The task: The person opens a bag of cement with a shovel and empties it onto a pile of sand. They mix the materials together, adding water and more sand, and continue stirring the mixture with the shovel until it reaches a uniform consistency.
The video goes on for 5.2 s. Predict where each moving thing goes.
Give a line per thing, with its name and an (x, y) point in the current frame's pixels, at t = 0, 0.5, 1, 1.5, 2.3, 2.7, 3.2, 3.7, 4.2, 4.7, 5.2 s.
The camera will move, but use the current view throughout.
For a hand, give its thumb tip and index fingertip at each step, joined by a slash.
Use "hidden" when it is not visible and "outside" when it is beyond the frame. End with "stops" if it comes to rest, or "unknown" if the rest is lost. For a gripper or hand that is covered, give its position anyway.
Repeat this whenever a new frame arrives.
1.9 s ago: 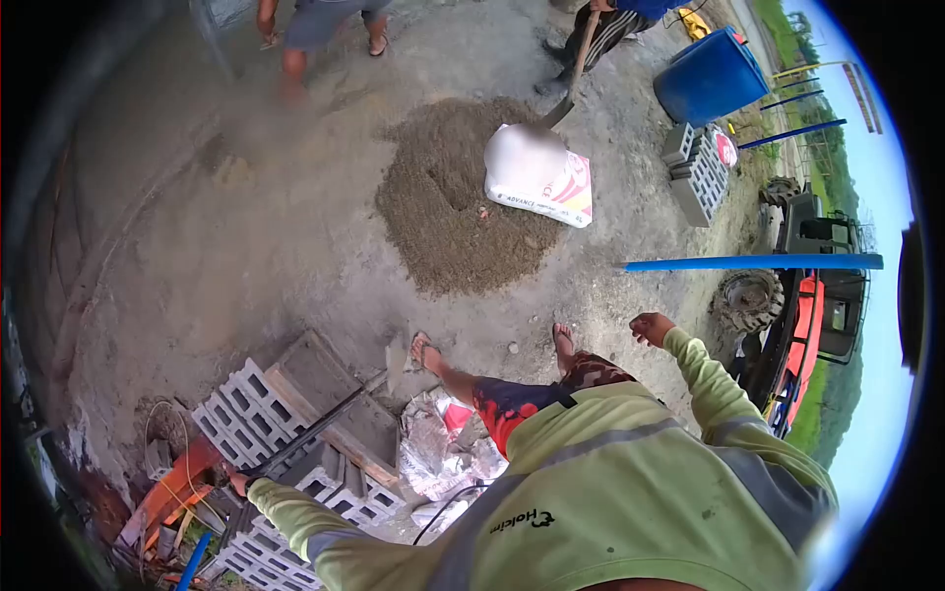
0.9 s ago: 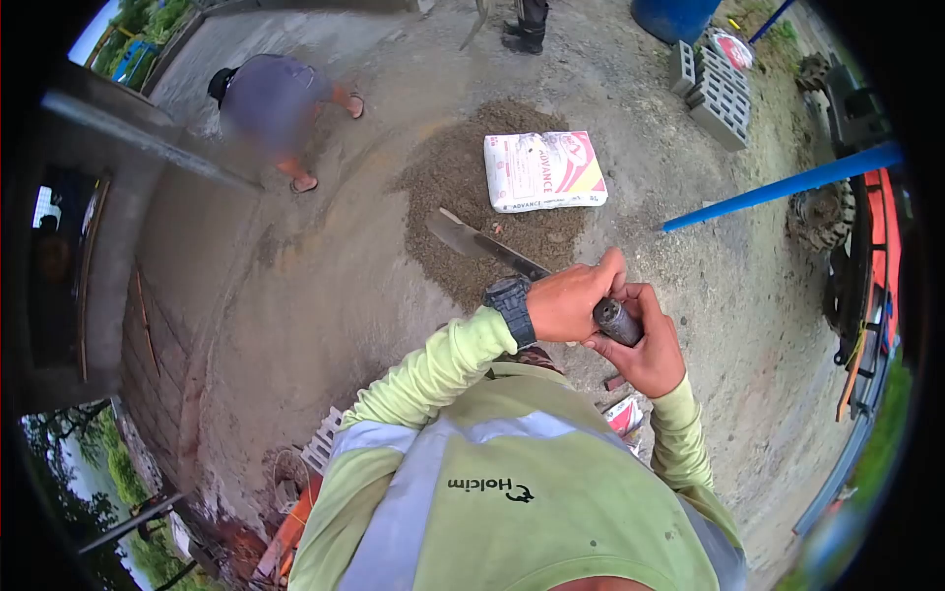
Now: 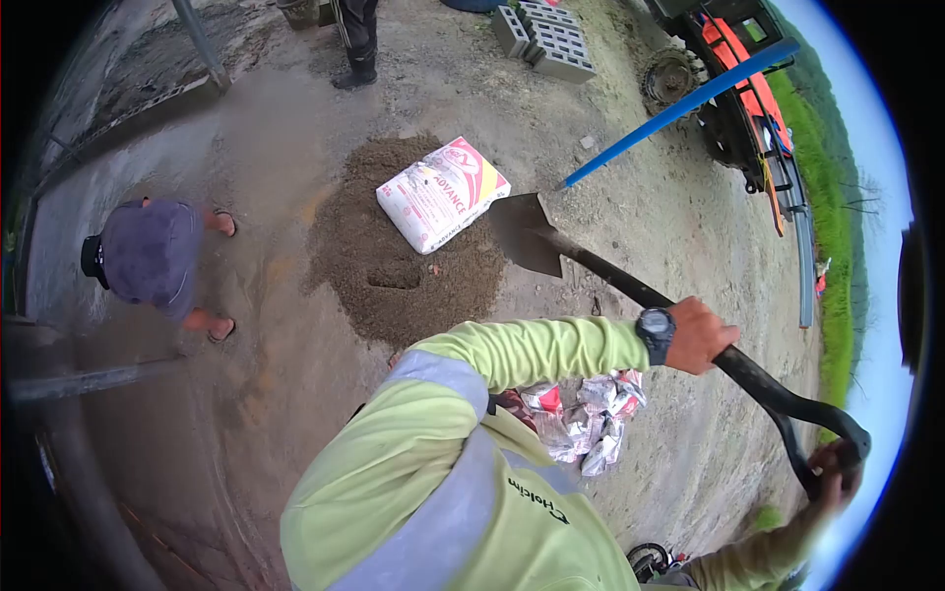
black-handled shovel: (650, 300) (478, 259) (599, 244) (481, 172) (580, 158) (425, 164) (482, 215) (496, 193) (535, 208) (457, 181) (422, 250)
left hand: (718, 352)/(719, 338) (486, 285)/(486, 279) (618, 274)/(617, 267) (519, 200)/(514, 195) (636, 192)/(633, 181) (440, 200)/(433, 195) (508, 241)/(496, 231) (528, 217)/(523, 210) (545, 227)/(544, 219) (467, 213)/(459, 206) (439, 272)/(429, 265)
right hand: (842, 456)/(847, 438) (490, 346)/(496, 339) (690, 308)/(698, 307) (542, 204)/(544, 202) (750, 220)/(754, 226) (437, 199)/(441, 193) (523, 291)/(533, 282) (563, 216)/(568, 206) (598, 239)/(610, 237) (476, 188)/(481, 179) (411, 359)/(415, 346)

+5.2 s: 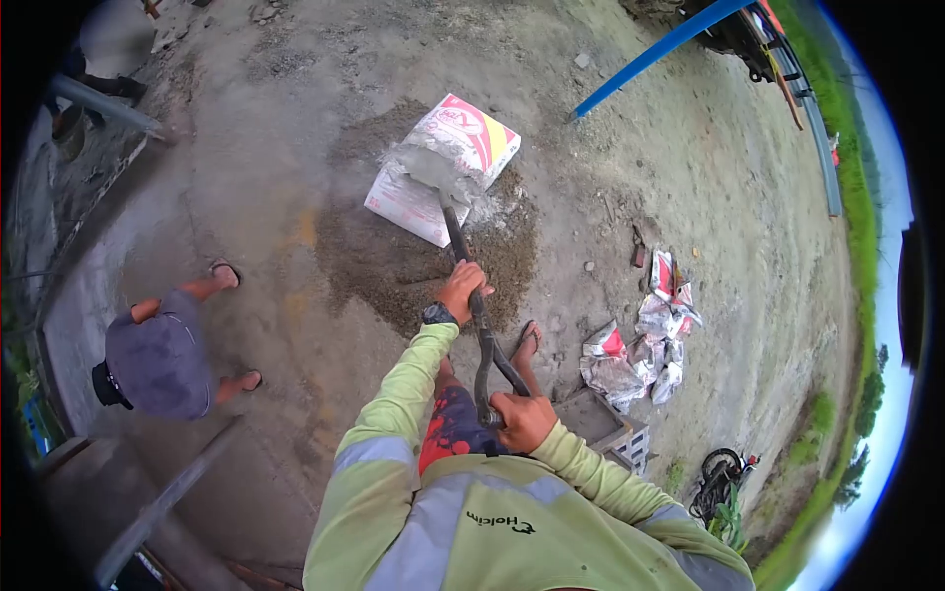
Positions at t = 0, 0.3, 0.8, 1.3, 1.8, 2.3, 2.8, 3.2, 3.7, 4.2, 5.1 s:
black-handled shovel: (467, 281) (580, 234) (498, 223) (465, 139) (480, 263) (593, 350) (632, 444) (615, 438) (604, 433) hidden hidden
left hand: (491, 291)/(476, 287) (600, 231)/(582, 222) (508, 247)/(502, 240) (477, 152)/(469, 133) (510, 283)/(494, 268) (608, 378)/(627, 351) (449, 346)/(433, 336) (489, 361)/(475, 348) (454, 344)/(442, 344) (511, 260)/(502, 267) (543, 288)/(538, 288)
right hand: (499, 423)/(501, 412) (696, 366)/(710, 351) (552, 301)/(556, 288) (518, 144)/(520, 131) (517, 369)/(519, 356) (657, 462)/(666, 463) (662, 487)/(663, 490) (658, 501)/(658, 503) (637, 470)/(639, 474) (677, 300)/(679, 299) (504, 122)/(504, 124)

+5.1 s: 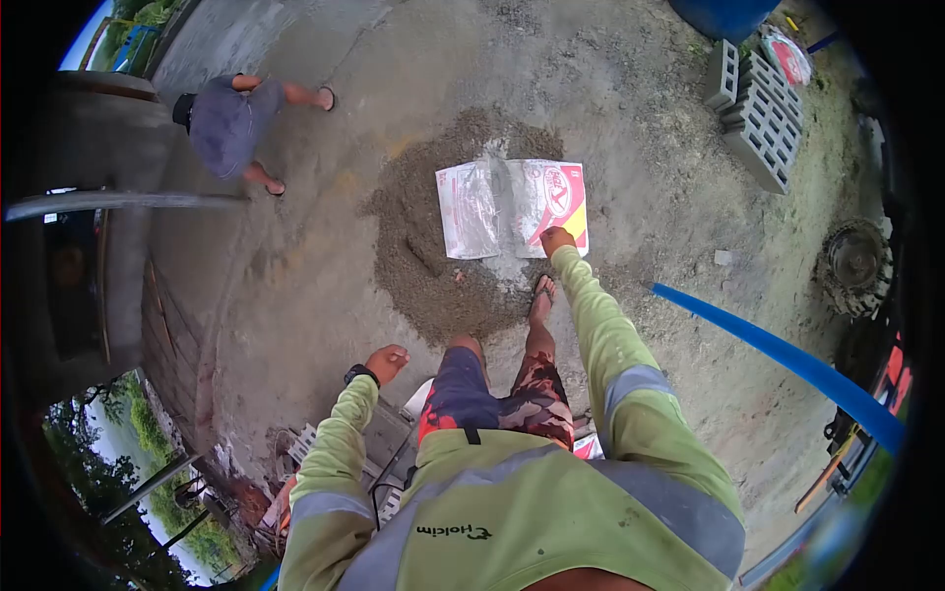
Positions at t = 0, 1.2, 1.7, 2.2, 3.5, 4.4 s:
white torn half of cement bag: (470, 210) (468, 211) (440, 248) (451, 265) (471, 249) (456, 242)
left hand: (406, 360)/(407, 356) (431, 329)/(438, 328) (441, 337)/(446, 337) (444, 339)/(448, 340) (422, 253)/(420, 252) (405, 245)/(404, 248)
right hand: (540, 237)/(544, 237) (452, 208)/(472, 207) (431, 270)/(437, 267) (442, 271)/(444, 266) (496, 237)/(501, 240) (485, 219)/(496, 222)

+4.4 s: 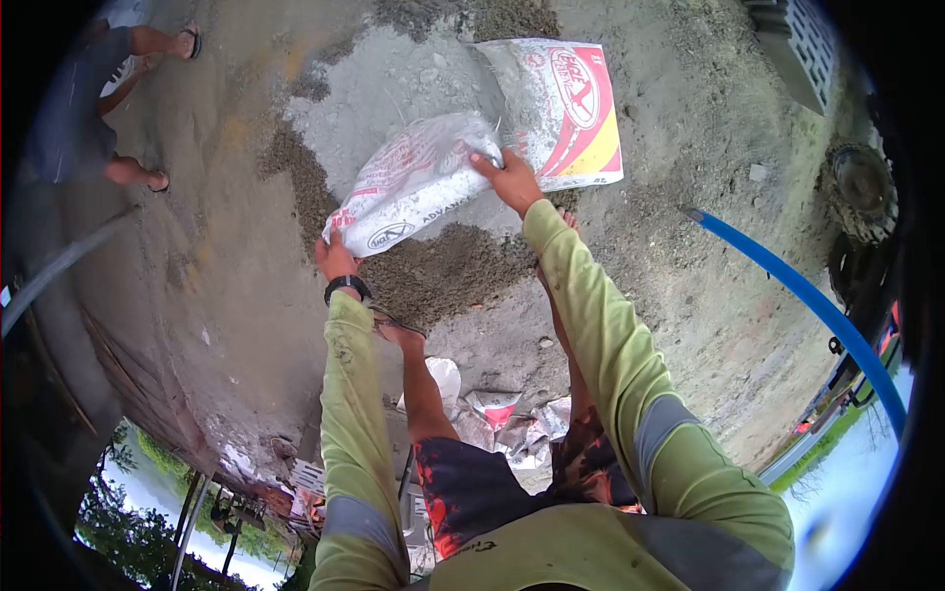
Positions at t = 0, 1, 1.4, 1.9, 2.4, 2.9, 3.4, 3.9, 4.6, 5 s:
white cement bag with red and yellow end: (564, 111) (564, 111) (564, 111) (564, 111) (564, 111) (564, 111) (564, 111) (566, 114) (565, 118) (608, 127)
white torn half of cement bag: (413, 185) (415, 213) (436, 228) (464, 239) (485, 417) (540, 411) stops
left hand: (333, 227)/(333, 228) (332, 312)/(335, 319) (347, 355)/(349, 354) (418, 393)/(416, 393) (534, 466)/(529, 469) (538, 369)/(539, 369) (556, 242)/(546, 244) (549, 134)/(508, 145) (576, 137)/(565, 131) (665, 160)/(655, 151)
right hand: (476, 155)/(491, 155) (521, 222)/(548, 218) (586, 301)/(608, 277) (572, 298)/(581, 277) (680, 289)/(681, 270) (748, 223)/(748, 210) (664, 111)/(647, 92) (519, 88)/(496, 92) (576, 101)/(569, 100) (675, 123)/(667, 123)

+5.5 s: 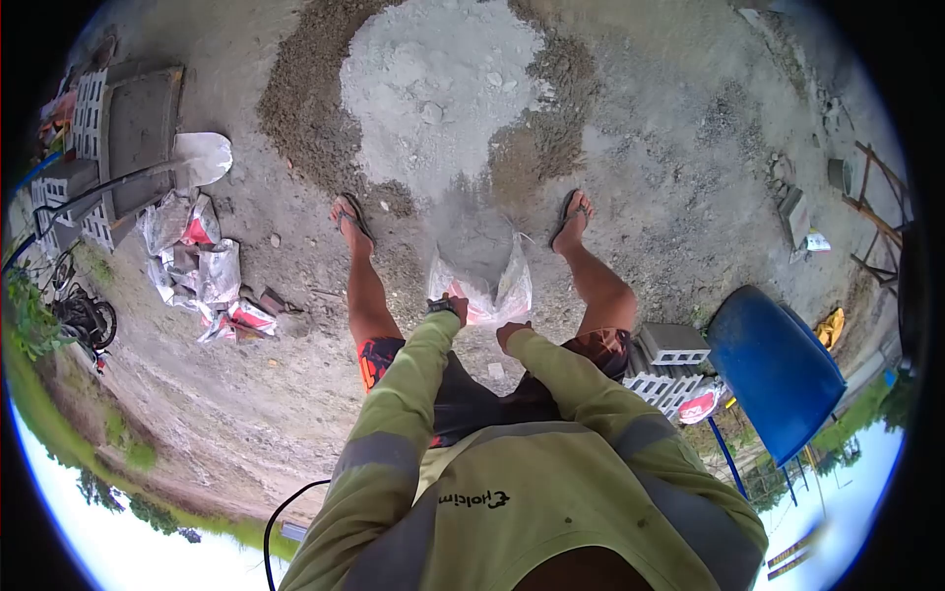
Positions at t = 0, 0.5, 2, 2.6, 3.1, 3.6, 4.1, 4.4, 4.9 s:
black-handled shovel: (130, 176) (130, 176) (124, 174) (160, 215) (211, 242) (345, 255) (442, 268) (395, 269) (494, 230)
left hand: (459, 313)/(462, 298) (188, 263)/(201, 261) (52, 218)/(39, 220) (67, 364)/(59, 341) (168, 256)/(178, 255) (341, 230)/(338, 233) (470, 261)/(466, 262) (409, 231)/(402, 235) (542, 222)/(531, 223)
right hand: (504, 339)/(504, 334) (556, 103)/(596, 123) (243, 348)/(260, 341) (67, 337)/(88, 315) (146, 525)/(152, 514) (302, 542)/(317, 547) (443, 575)/(455, 580) (472, 560)/(489, 562) (483, 548)/(486, 558)

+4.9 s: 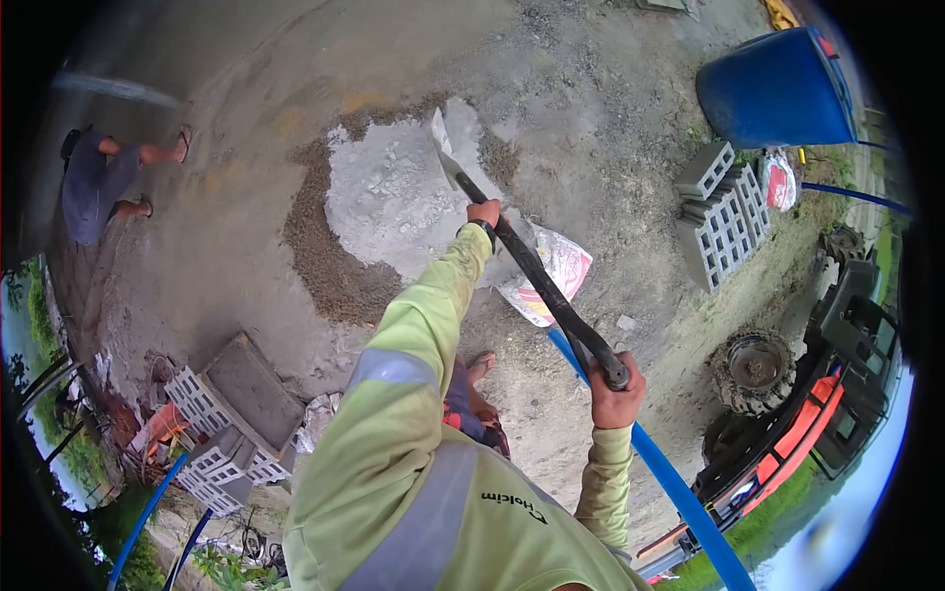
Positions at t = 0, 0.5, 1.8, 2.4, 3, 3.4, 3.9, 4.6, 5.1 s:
black-handled shovel: (505, 236) (434, 254) (394, 273) (445, 287) (448, 369) (482, 354) (405, 399) (421, 307) (340, 297)
left hand: (496, 204)/(494, 210) (429, 228)/(419, 232) (400, 253)/(387, 249) (459, 284)/(435, 276) (461, 358)/(439, 352) (494, 343)/(469, 329) (425, 399)/(401, 386) (437, 307)/(428, 282) (361, 290)/(350, 267)
right hand: (597, 367)/(607, 373) (534, 342)/(538, 349) (507, 371)/(497, 374) (532, 404)/(526, 404) (544, 454)/(540, 454) (546, 461)/(542, 462) (468, 505)/(465, 509) (394, 402)/(396, 384) (332, 385)/(335, 365)

